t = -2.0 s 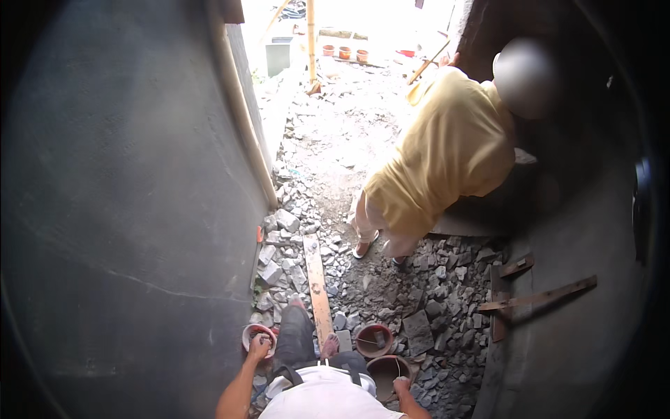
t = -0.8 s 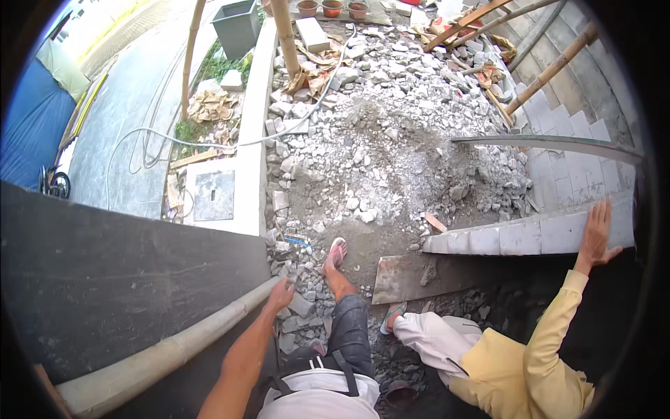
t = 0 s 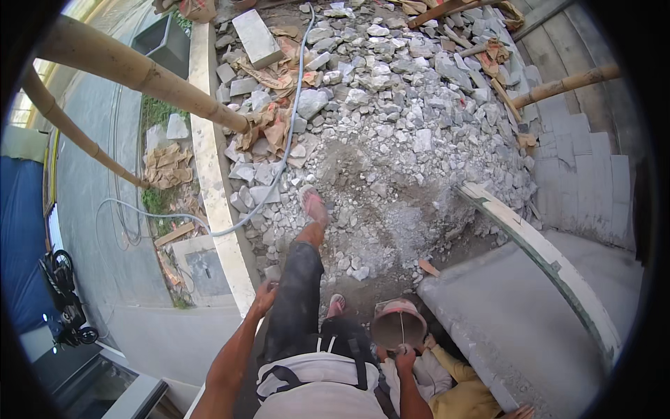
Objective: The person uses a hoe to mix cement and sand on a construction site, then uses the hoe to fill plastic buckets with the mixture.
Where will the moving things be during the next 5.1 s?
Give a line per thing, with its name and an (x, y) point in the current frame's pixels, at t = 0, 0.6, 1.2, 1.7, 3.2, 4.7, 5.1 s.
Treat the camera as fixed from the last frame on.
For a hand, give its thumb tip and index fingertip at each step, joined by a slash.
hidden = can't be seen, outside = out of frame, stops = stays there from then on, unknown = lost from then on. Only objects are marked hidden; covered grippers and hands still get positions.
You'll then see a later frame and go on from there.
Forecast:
mortar-stained reddish plastic bucket: (399, 326) (401, 298) (439, 155) (442, 55) outside (298, 10) (298, 10)
left hand: (278, 287)/(279, 280) (300, 121)/(302, 121) (276, 55)/(277, 59) outside/(288, 4) outside outside outside
right hand: (401, 344)/(400, 342) (409, 303)/(408, 299) (450, 108)/(445, 107) (447, 7)/(446, 8) outside outside outside

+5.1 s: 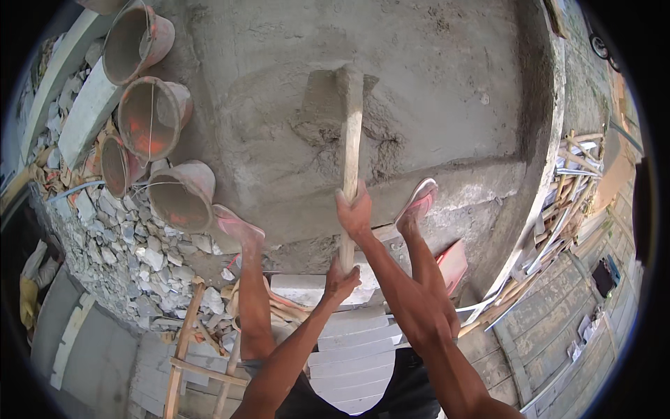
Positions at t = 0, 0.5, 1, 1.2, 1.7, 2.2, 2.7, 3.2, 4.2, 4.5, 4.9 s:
wooden-handled hoe: (351, 152) (473, 165) (425, 183) (384, 188) (309, 204) (439, 186) (392, 188) (300, 203) (410, 149) (338, 180) (356, 202)
left hand: (356, 269)/(345, 253) (435, 218)/(428, 205) (367, 229)/(364, 216) (315, 235)/(314, 223) (235, 259)/(233, 248) (377, 239)/(374, 227) (323, 240)/(319, 228) (228, 257)/(226, 242) (350, 204)/(344, 192) (267, 239)/(263, 228) (288, 287)/(287, 278)
right hand: (337, 192)/(349, 184) (461, 159)/(464, 162) (410, 176)/(410, 183) (366, 181)/(372, 186) (277, 203)/(279, 206) (419, 183)/(423, 184) (371, 183)/(380, 187) (275, 199)/(279, 201) (394, 141)/(401, 147) (311, 179)/(324, 180) (318, 224)/(331, 216)

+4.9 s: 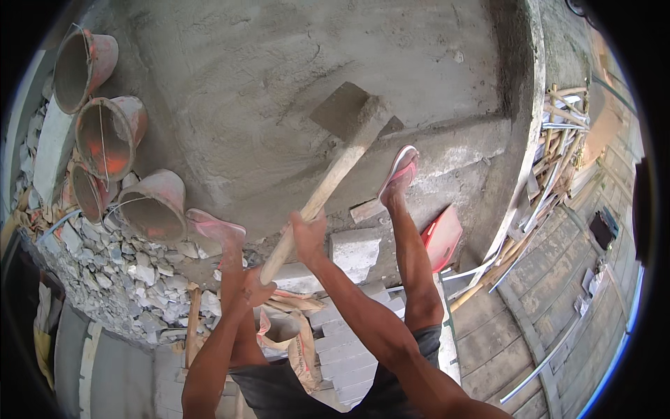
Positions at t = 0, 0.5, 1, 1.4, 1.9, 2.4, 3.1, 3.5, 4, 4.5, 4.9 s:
wooden-handled hoe: (331, 181) (457, 117) (377, 140) (285, 161) (325, 160) (432, 130) (339, 153) (278, 170) (338, 164) (330, 76) (255, 163)
left hand: (273, 283)/(271, 274) (451, 191)/(444, 192) (362, 229)/(361, 219) (260, 259)/(261, 251) (305, 269)/(302, 263) (414, 211)/(411, 204) (314, 241)/(313, 235) (250, 263)/(250, 257) (293, 266)/(293, 248) (340, 171)/(338, 169) (291, 270)/(291, 264)
right hand: (292, 213)/(305, 202) (445, 129)/(452, 129) (363, 155)/(377, 150) (267, 181)/(286, 172) (305, 190)/(324, 179) (418, 143)/(431, 138) (322, 168)/(340, 163) (258, 191)/(276, 184) (307, 185)/(320, 173) (320, 91)/(339, 80) (258, 199)/(269, 182)

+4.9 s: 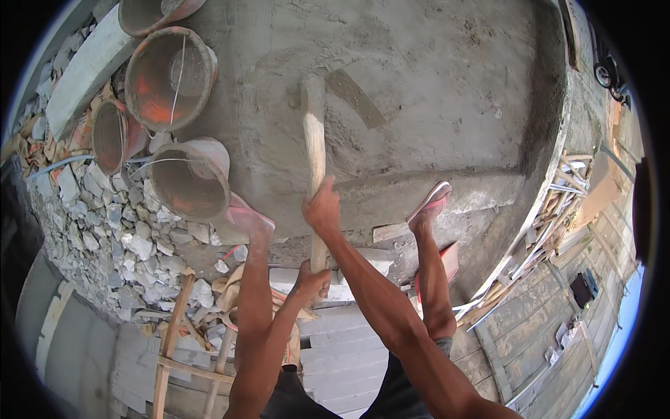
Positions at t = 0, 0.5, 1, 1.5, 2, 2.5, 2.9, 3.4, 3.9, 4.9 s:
wooden-handled hoe: (316, 162) (367, 97) (322, 162) (332, 167) (320, 174) (332, 180) (335, 189) (109, 270) (182, 121) (285, 100)
left hand: (329, 275)/(328, 270) (342, 211)/(333, 194) (333, 259)/(317, 250) (238, 129)/(204, 104) (327, 240)/(334, 228) (350, 242)/(350, 242) (352, 304)/(356, 303) outside (282, 255)/(265, 231) (298, 195)/(300, 180)
right hand: (309, 198)/(326, 184) (354, 84)/(366, 83) (312, 142)/(327, 135) (314, 132)/(319, 138) (309, 140)/(316, 145) (316, 147)/(325, 145) (324, 132)/(331, 131) (115, 152)/(129, 134) (170, 149)/(174, 113) (276, 65)/(294, 56)

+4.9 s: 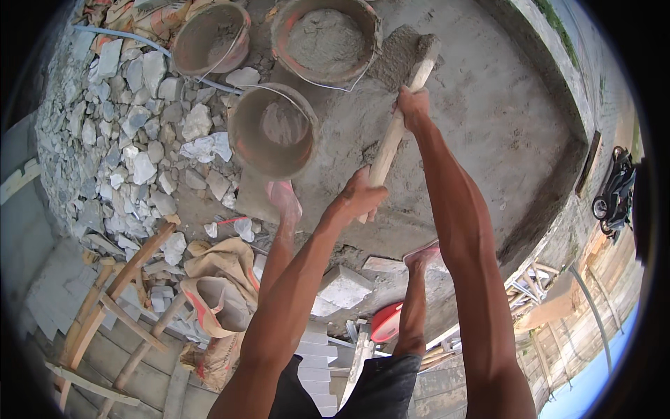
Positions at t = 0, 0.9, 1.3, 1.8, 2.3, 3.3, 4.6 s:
wooden-handled hoe: (398, 124) (368, 186) (397, 196) (458, 220) (365, 85) (417, 175) (413, 161)
left hand: (383, 198)/(384, 187) (376, 269)/(370, 264) (408, 274)/(394, 267) (460, 405)/(457, 336) (348, 256)/(330, 226) (349, 285)/(336, 268) (331, 105)/(321, 85)
right hand: (396, 92)/(407, 94) (356, 171)/(365, 171) (383, 172)/(386, 174) (436, 157)/(439, 158) (348, 81)/(370, 66) (401, 170)/(418, 156) (411, 155)/(406, 154)

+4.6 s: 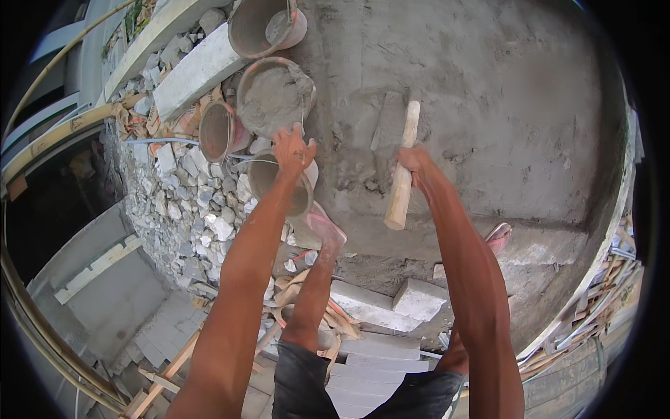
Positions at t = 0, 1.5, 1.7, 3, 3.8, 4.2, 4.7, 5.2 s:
wooden-handled hoe: (404, 157) (409, 154) (406, 159) (391, 152) (388, 208) (403, 214) (377, 203) (356, 253)
mortar-coated grey-pink plastic bucket: (283, 184) (283, 184) (283, 184) (283, 184) (283, 184) (283, 184) (273, 186) (468, 152)
left hand: (307, 143)/(293, 131) (256, 89)/(245, 102) (247, 99)/(241, 111) (394, 247)/(387, 234) (388, 284)/(386, 273) (322, 236)/(309, 224) (252, 222)/(250, 228) (442, 151)/(407, 179)
right hand: (393, 154)/(398, 152) (394, 148)/(400, 149) (394, 150)/(400, 151) (384, 153)/(397, 147) (385, 197)/(398, 189) (384, 187)/(394, 184) (369, 181)/(383, 174) (365, 184)/(380, 178)

